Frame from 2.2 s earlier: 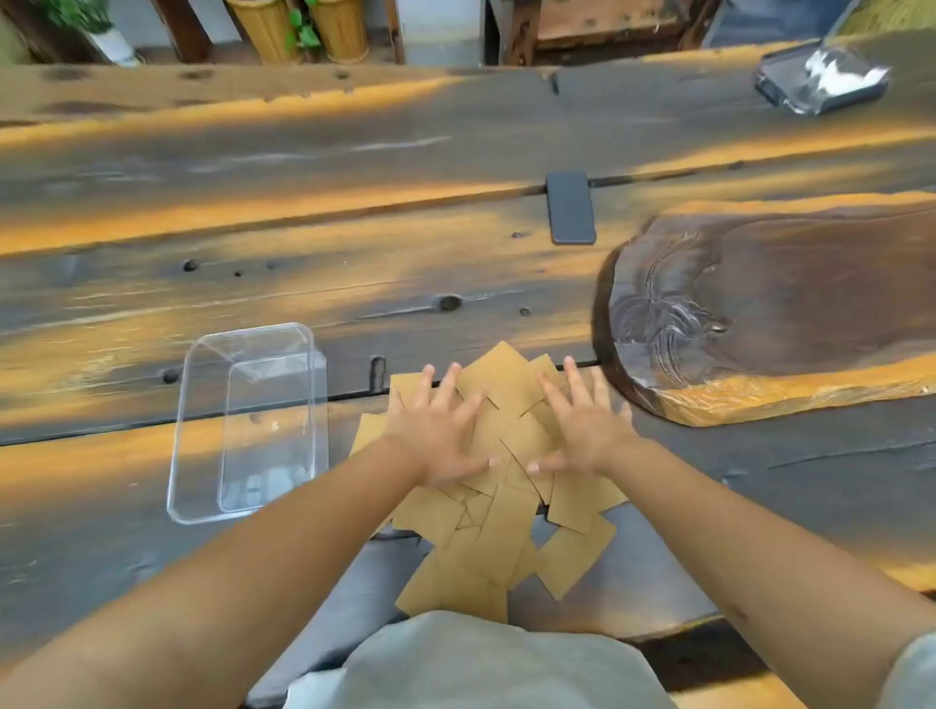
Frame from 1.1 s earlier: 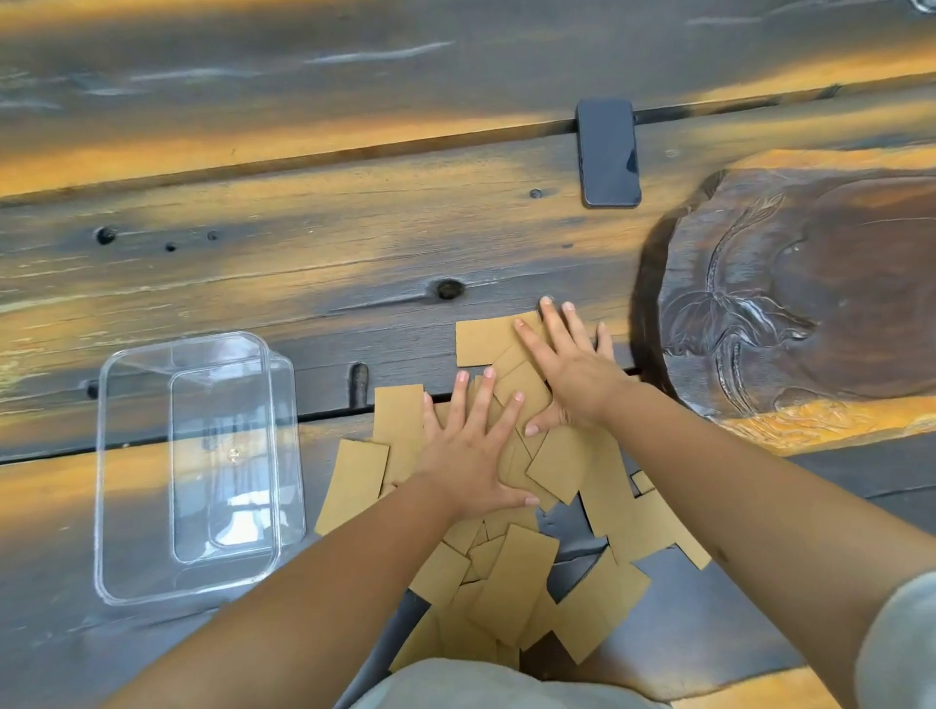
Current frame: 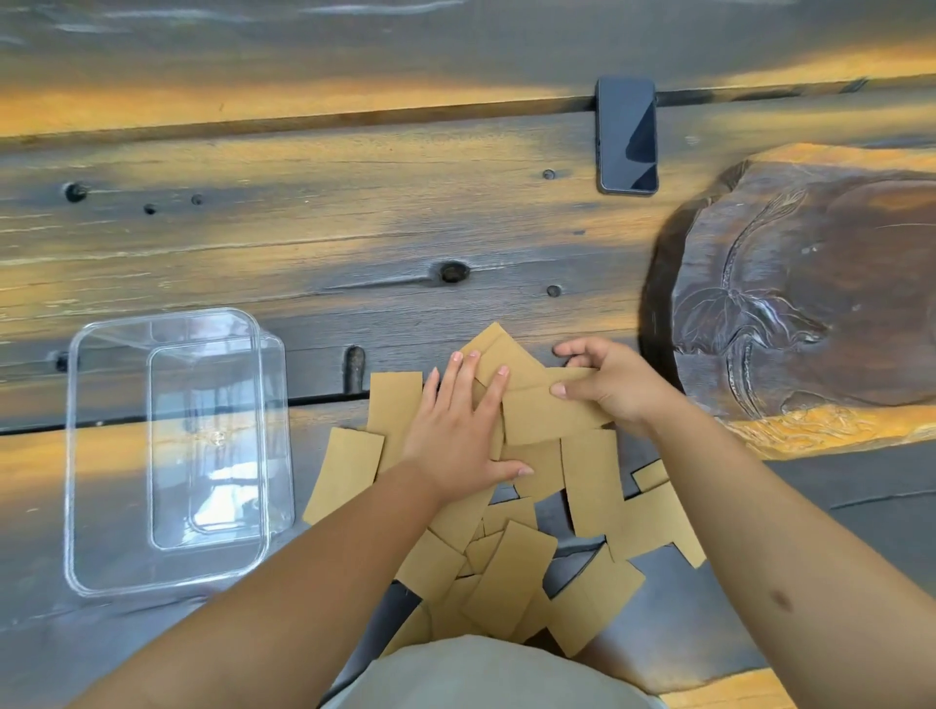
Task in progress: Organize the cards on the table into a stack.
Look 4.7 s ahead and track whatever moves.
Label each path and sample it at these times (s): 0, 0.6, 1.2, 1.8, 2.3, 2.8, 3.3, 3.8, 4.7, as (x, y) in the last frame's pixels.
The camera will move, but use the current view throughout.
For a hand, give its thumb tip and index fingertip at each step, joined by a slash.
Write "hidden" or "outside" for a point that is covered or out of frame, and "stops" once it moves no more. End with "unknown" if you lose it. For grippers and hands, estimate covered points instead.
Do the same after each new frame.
stack of brown cards: (521, 395) (483, 401) (489, 395) (498, 375) (514, 343) (539, 381) (581, 425) (558, 421) (543, 415)
left hand: (532, 470)/(497, 365) (504, 442)/(422, 339) (502, 427)/(426, 342) (496, 432)/(441, 342) (526, 345)/(496, 205) (527, 391)/(543, 338) (546, 422)/(558, 388) (538, 433)/(552, 378) (520, 440)/(531, 354)
right hand: (550, 396)/(552, 355) (494, 411)/(515, 391) (486, 424)/(511, 375) (504, 401)/(503, 375) (525, 354)/(508, 312) (557, 399)/(542, 348) (631, 464)/(605, 398) (576, 449)/(575, 398) (534, 437)/(555, 386)

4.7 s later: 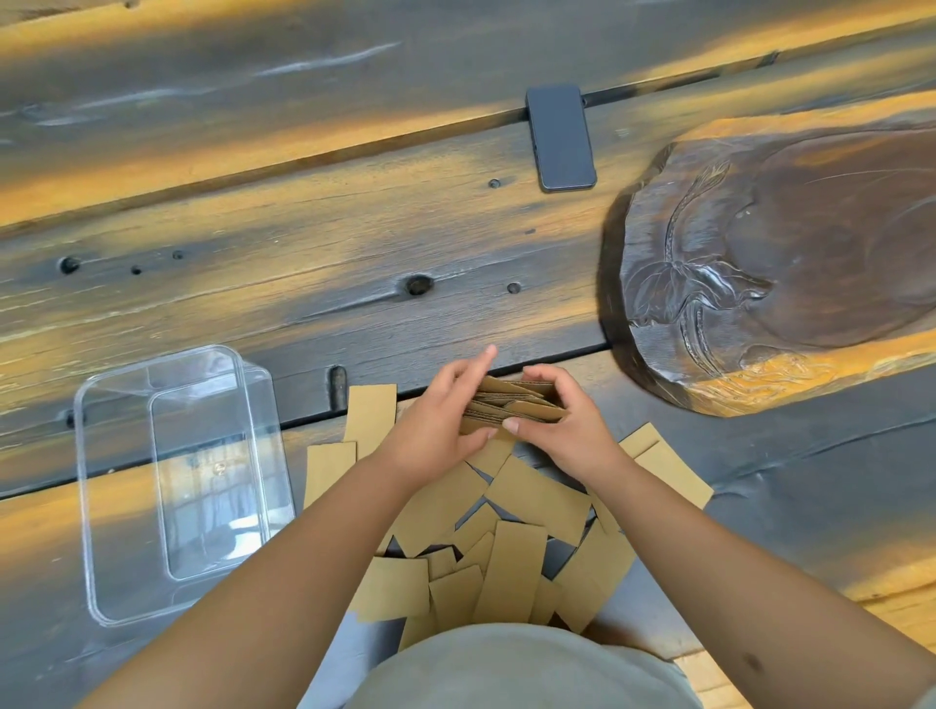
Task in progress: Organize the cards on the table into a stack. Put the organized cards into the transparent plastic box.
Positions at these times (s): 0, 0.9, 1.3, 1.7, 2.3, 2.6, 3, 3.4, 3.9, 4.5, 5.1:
stack of brown cards: (512, 402) (489, 397) (510, 396) (517, 404) (504, 397) (498, 395) (504, 402) (499, 401) (410, 425) (115, 534) (203, 549)
left hand: (496, 429)/(491, 347) (492, 413)/(482, 395) (500, 419)/(484, 388) (504, 424)/(490, 366) (507, 415)/(486, 347) (505, 413)/(470, 342) (489, 418)/(476, 365) (485, 413)/(481, 373) (412, 406)/(390, 348) (61, 553)/(12, 519) (167, 600)/(110, 532)
right hand: (505, 423)/(519, 373) (448, 412)/(491, 363) (538, 345)/(542, 367) (564, 375)/(579, 347) (537, 379)/(526, 372) (535, 367)/(534, 365) (505, 421)/(521, 383) (508, 426)/(510, 381) (421, 452)/(431, 418) (125, 524)/(142, 485) (180, 563)/(210, 514)

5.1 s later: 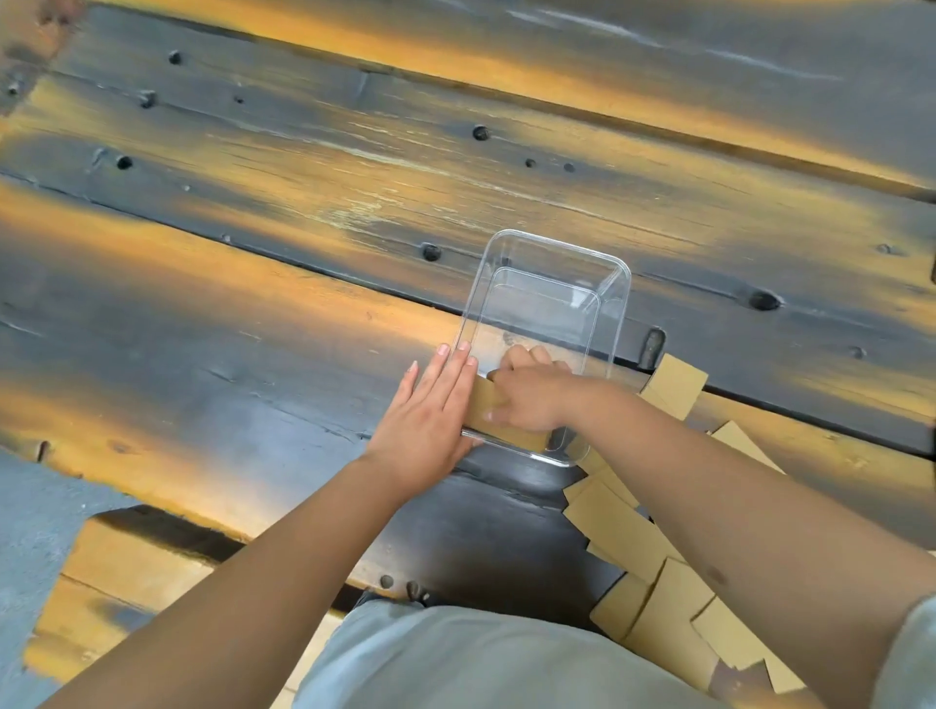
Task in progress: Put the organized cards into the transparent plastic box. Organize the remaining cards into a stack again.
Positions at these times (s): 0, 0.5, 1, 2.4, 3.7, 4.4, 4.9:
stack of brown cards: hidden hidden (774, 567) (820, 543) (816, 506) (825, 509) (838, 507)
left hand: (477, 435)/(466, 358) (480, 439)/(491, 357) (530, 463)/(524, 349) (767, 566)/(790, 498) (782, 562)/(780, 461) (813, 595)/(820, 484) (785, 578)/(811, 477)
right hand: (484, 412)/(498, 387) (526, 389)/(509, 392) (687, 364)/(698, 304) (829, 613)/(870, 546) (814, 557)/(867, 512) (853, 535)/(842, 522) (843, 526)/(859, 499)

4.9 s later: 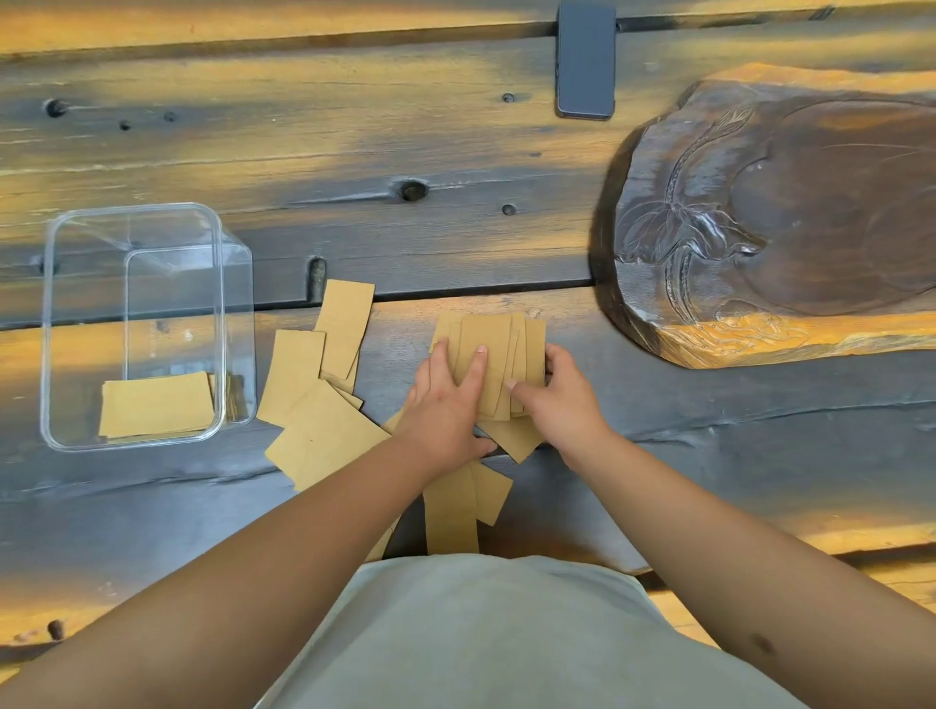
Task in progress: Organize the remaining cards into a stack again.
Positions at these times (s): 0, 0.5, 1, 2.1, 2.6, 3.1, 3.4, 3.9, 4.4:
stack of brown cards: (493, 365) (501, 362) (500, 363) (481, 370) (488, 371) (473, 292) (481, 306) (475, 299) (476, 313)
left hand: (496, 444)/(482, 345) (492, 433)/(496, 340) (498, 433)/(494, 348) (485, 398)/(440, 323) (488, 396)/(468, 334) (467, 317)/(468, 263) (473, 329)/(472, 284) (462, 319)/(463, 291) (481, 346)/(477, 283)
right hand: (504, 380)/(527, 348) (511, 383)/(565, 368) (549, 350)/(550, 367) (482, 394)/(497, 333) (493, 385)/(495, 342) (487, 313)/(495, 278) (499, 327)/(500, 285) (505, 317)/(506, 290) (491, 341)/(501, 280)

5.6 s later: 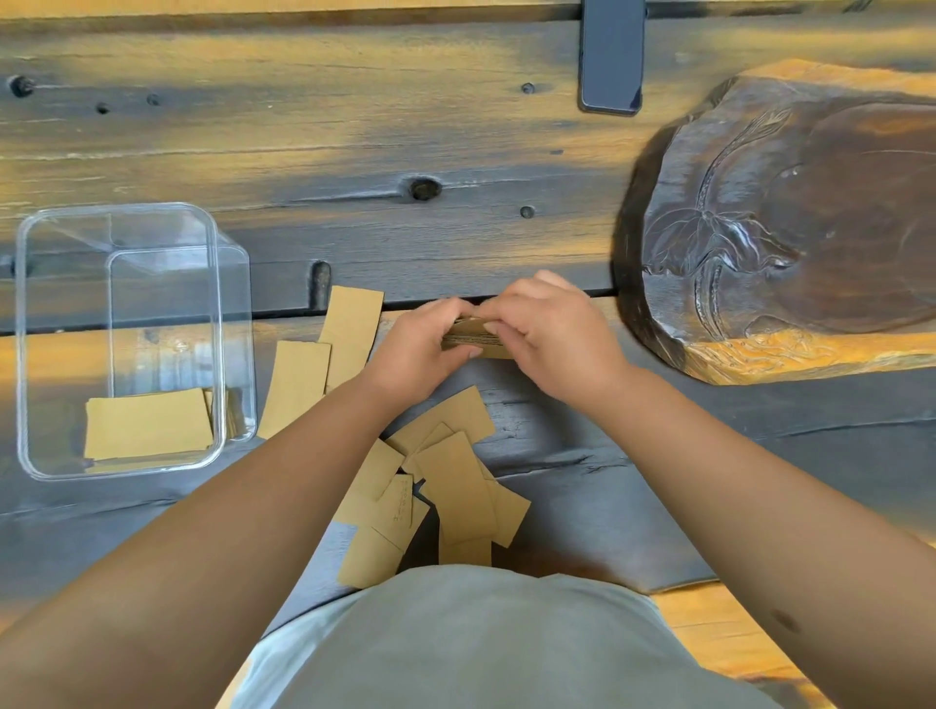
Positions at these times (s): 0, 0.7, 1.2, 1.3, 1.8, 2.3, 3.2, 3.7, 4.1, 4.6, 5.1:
stack of brown cards: (477, 335) (496, 332) (497, 338) (496, 332) (501, 331) (506, 325) (514, 327) (516, 328) (511, 328) (500, 319) (504, 312)
left hand: (478, 348)/(482, 319) (468, 339)/(475, 318) (471, 344)/(477, 327) (474, 338)/(474, 321) (476, 334)/(474, 317) (472, 332)/(483, 306) (478, 325)/(489, 297) (475, 321)/(493, 296) (470, 333)/(492, 305) (476, 327)/(484, 285) (470, 324)/(478, 286)
right hand: (494, 319)/(477, 305) (617, 262)/(617, 252) (602, 245)/(608, 231) (565, 264)/(568, 251) (599, 234)/(610, 228) (560, 323)/(544, 314) (509, 330)/(541, 259) (585, 310)/(581, 310) (525, 327)/(556, 293) (538, 303)/(533, 288) (505, 331)/(552, 273)

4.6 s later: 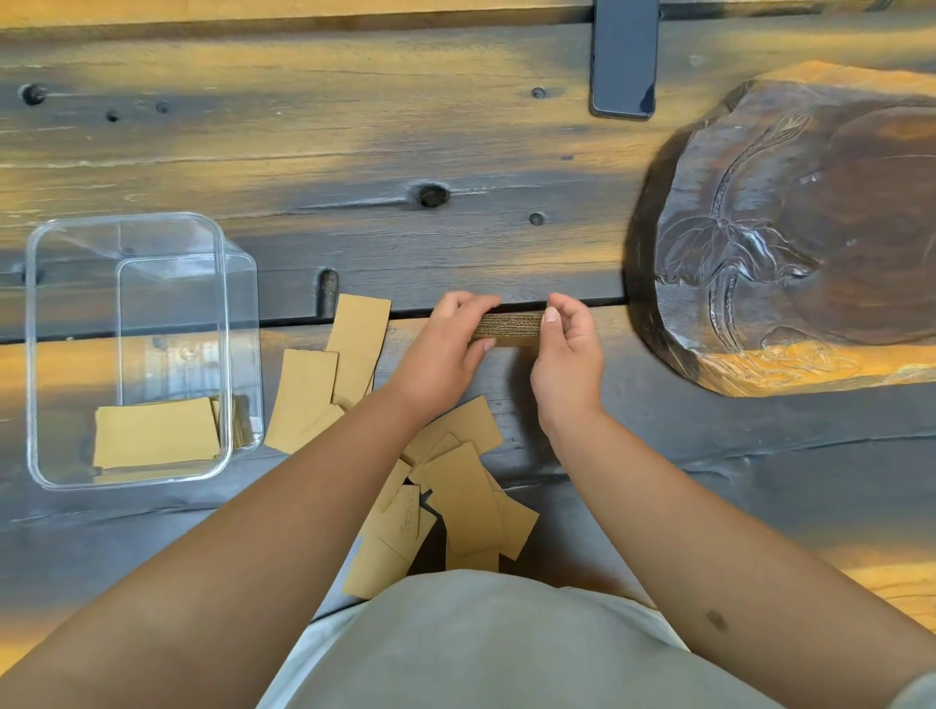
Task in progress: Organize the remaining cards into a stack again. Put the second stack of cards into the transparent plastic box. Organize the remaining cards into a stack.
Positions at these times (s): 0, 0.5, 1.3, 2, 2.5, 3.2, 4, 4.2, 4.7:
stack of brown cards: (509, 327) (513, 321) (291, 313) (187, 337) (191, 364) (199, 375) (171, 364) stops
loose bunch of brown cards: (420, 482) (420, 482) (420, 482) (420, 482) (420, 482) (420, 482) (420, 482) (436, 488) (433, 451)
left hand: (485, 337)/(493, 294) (479, 333)/(487, 295) (285, 352)/(296, 319) (130, 506)/(141, 468) (120, 504)/(136, 459) (124, 369)/(155, 358) (229, 447)/(224, 358) (347, 532)/(355, 447) (422, 518)/(422, 429)
right hand: (548, 313)/(543, 297) (514, 341)/(562, 282) (277, 337)/(266, 315) (146, 345)/(157, 323) (158, 380)/(146, 341) (142, 344)/(169, 355) (410, 453)/(445, 377) (448, 551)/(513, 466) (469, 513)/(502, 413)

